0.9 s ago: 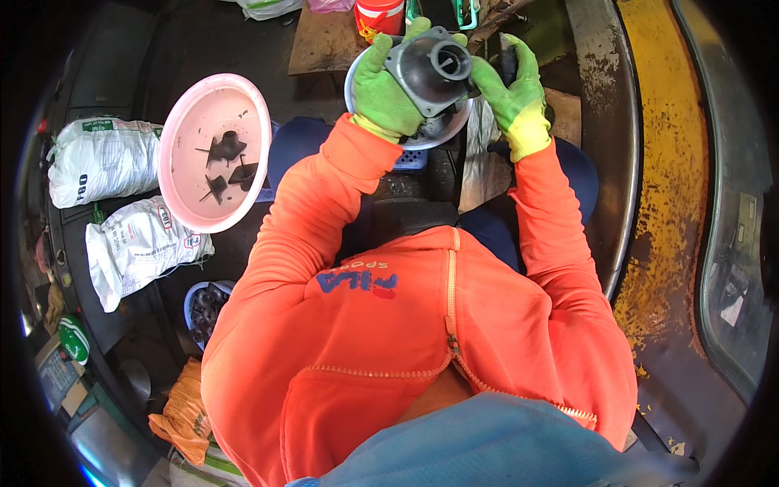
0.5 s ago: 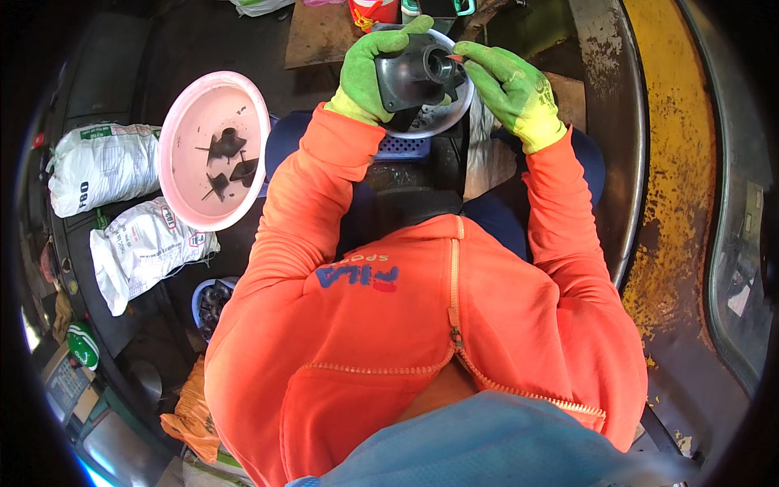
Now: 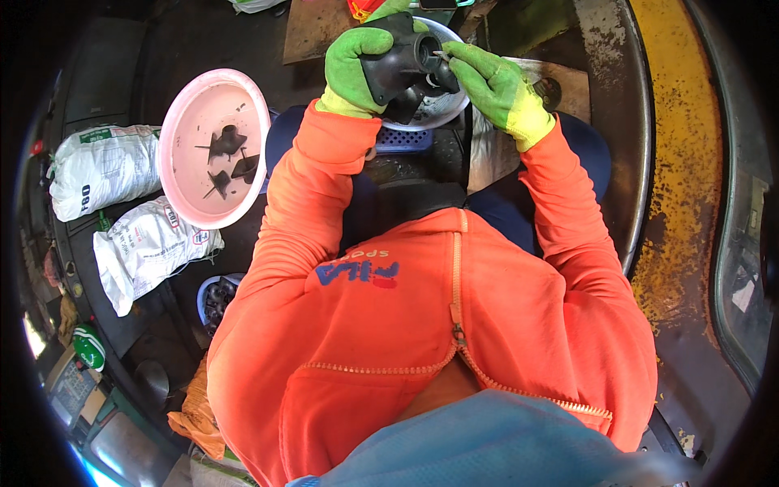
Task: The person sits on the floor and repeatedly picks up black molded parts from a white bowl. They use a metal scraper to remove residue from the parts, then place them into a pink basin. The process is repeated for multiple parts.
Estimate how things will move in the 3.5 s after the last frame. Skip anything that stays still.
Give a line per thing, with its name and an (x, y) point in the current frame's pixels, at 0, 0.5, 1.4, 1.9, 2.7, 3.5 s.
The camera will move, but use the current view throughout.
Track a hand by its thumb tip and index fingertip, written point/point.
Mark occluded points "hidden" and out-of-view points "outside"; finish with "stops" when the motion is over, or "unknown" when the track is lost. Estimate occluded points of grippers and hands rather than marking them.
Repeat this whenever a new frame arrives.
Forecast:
black molded part with square flange: (399, 58) (401, 39) (434, 69) (404, 51) (404, 44) (213, 222)
small metal scraper: (443, 56) (438, 65) (467, 74) (451, 47) (439, 69) (434, 72)
left hand: (375, 32)/outside (412, 47)/outside (410, 32)/(453, 28) (373, 28)/(419, 6) (409, 60)/outside (192, 218)/(190, 198)
right hand: (452, 70)/(445, 50) (447, 69)/(431, 60) (478, 69)/(464, 43) (460, 60)/(452, 37) (445, 79)/(423, 77) (440, 77)/(442, 71)

